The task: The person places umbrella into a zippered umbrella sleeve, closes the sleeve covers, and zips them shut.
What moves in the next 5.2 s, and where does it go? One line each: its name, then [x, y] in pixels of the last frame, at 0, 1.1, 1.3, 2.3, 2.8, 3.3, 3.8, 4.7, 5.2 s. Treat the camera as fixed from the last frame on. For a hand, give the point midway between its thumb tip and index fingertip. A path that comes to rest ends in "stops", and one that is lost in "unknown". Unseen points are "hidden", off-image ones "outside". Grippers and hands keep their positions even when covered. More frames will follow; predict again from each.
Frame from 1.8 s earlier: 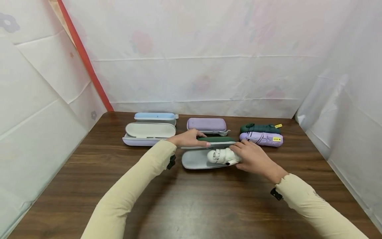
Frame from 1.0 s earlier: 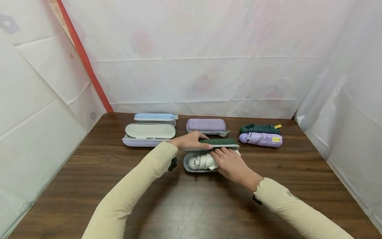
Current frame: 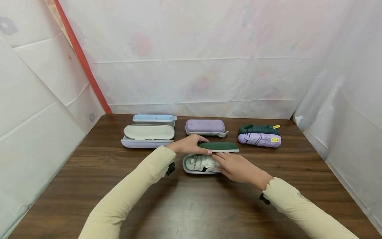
left hand: [206, 148] [208, 159] [208, 162] [202, 150] [205, 152] [202, 151] [188, 152] [175, 155] [178, 163]
right hand: [209, 163] [217, 157] [217, 159] [214, 163] [213, 163] [209, 161] stops

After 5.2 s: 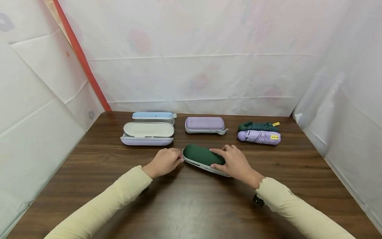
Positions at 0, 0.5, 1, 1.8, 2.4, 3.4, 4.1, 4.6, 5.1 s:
dark green zippered case: [208, 160] [209, 163] [209, 164] [202, 169] [201, 170] [208, 165] stops
left hand: [178, 161] [185, 163] [185, 162] [185, 162] [182, 164] [174, 162] [173, 166] [173, 169] [173, 171]
right hand: [206, 159] [204, 157] [203, 160] [199, 167] [201, 164] [209, 162] stops

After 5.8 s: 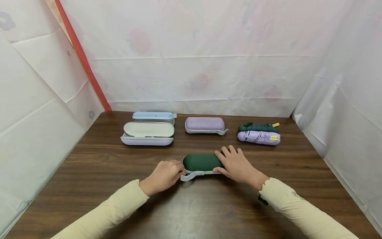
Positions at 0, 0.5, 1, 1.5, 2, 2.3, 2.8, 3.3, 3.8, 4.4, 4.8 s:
dark green zippered case: [209, 164] [210, 164] [210, 164] [211, 164] [211, 163] [211, 163] [209, 154] [209, 141] [207, 138] stops
left hand: [178, 174] [181, 175] [184, 177] [178, 167] [182, 164] [183, 163] [182, 152] [182, 141] [180, 137] [180, 136] [174, 128]
right hand: [209, 162] [209, 161] [209, 162] [221, 162] [226, 162] [226, 161] [225, 153] [223, 141] [220, 137] stops

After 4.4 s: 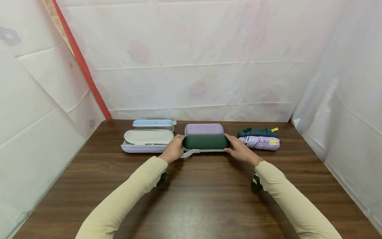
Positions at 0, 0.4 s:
left hand: [179, 142] [174, 135]

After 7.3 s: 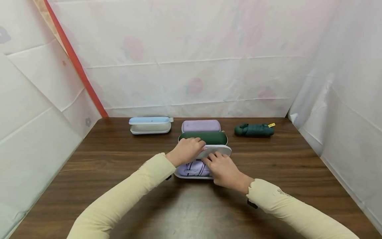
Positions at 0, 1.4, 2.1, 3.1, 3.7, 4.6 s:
pale lavender oval zippered case: hidden [202, 165] [204, 171] stops

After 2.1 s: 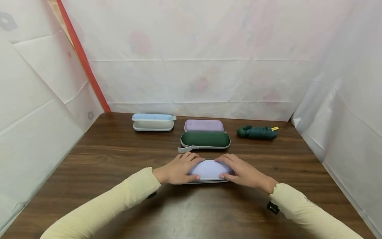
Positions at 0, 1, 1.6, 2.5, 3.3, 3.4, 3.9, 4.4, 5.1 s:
right hand: [212, 169] [207, 159] [203, 163] [207, 163] [211, 162] [212, 162] [216, 162] [226, 162] [232, 170]

